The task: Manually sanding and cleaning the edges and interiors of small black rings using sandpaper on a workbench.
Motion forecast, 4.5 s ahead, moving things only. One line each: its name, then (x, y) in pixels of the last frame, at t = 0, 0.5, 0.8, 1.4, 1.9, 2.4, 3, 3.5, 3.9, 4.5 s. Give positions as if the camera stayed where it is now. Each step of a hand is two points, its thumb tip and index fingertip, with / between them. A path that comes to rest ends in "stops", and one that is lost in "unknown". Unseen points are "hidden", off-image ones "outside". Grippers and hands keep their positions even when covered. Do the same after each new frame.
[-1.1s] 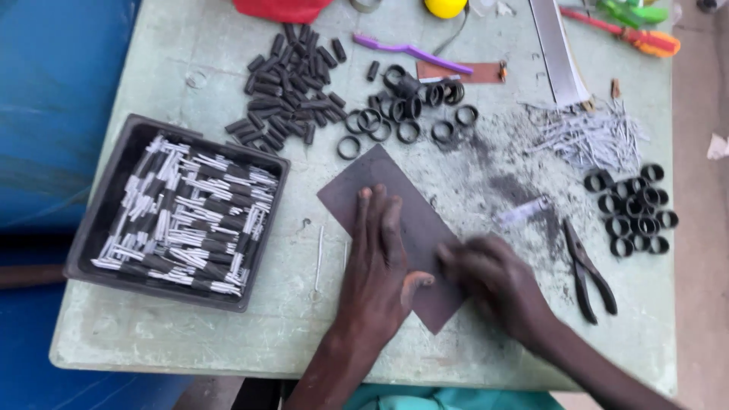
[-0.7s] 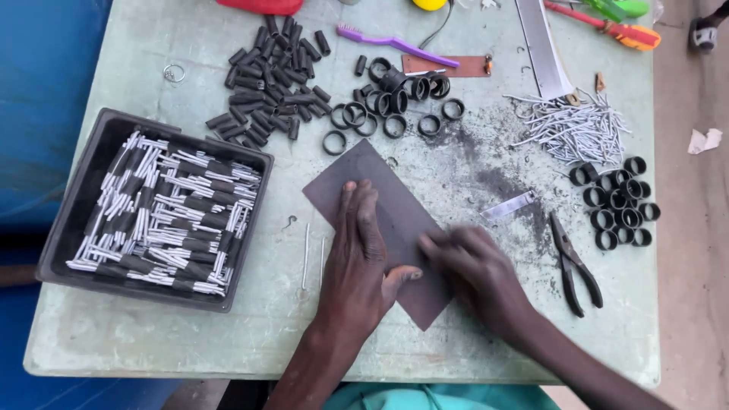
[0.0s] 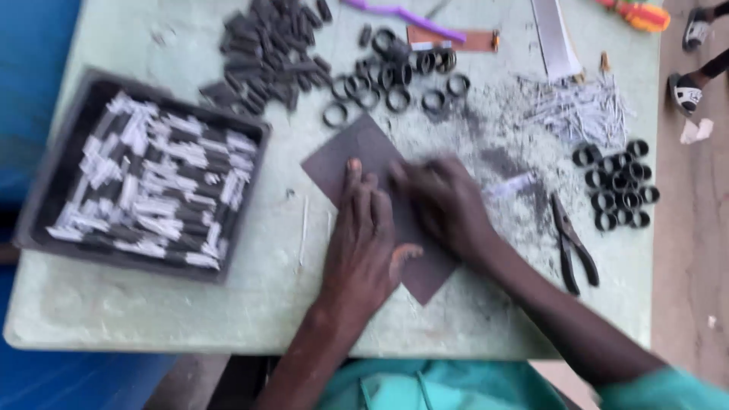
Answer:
small black ring: hidden hidden (449, 253) (420, 197) (450, 240) (433, 223) (406, 203) (379, 163) hidden hidden
right hand: (405, 192)/(395, 162) (376, 160)/(368, 143) (476, 258)/(449, 244) (416, 188)/(409, 184) (478, 253)/(447, 239) (451, 231)/(437, 228) (415, 209)/(403, 202) (381, 167)/(386, 169) (381, 167)/(386, 166) (418, 217)/(414, 217)

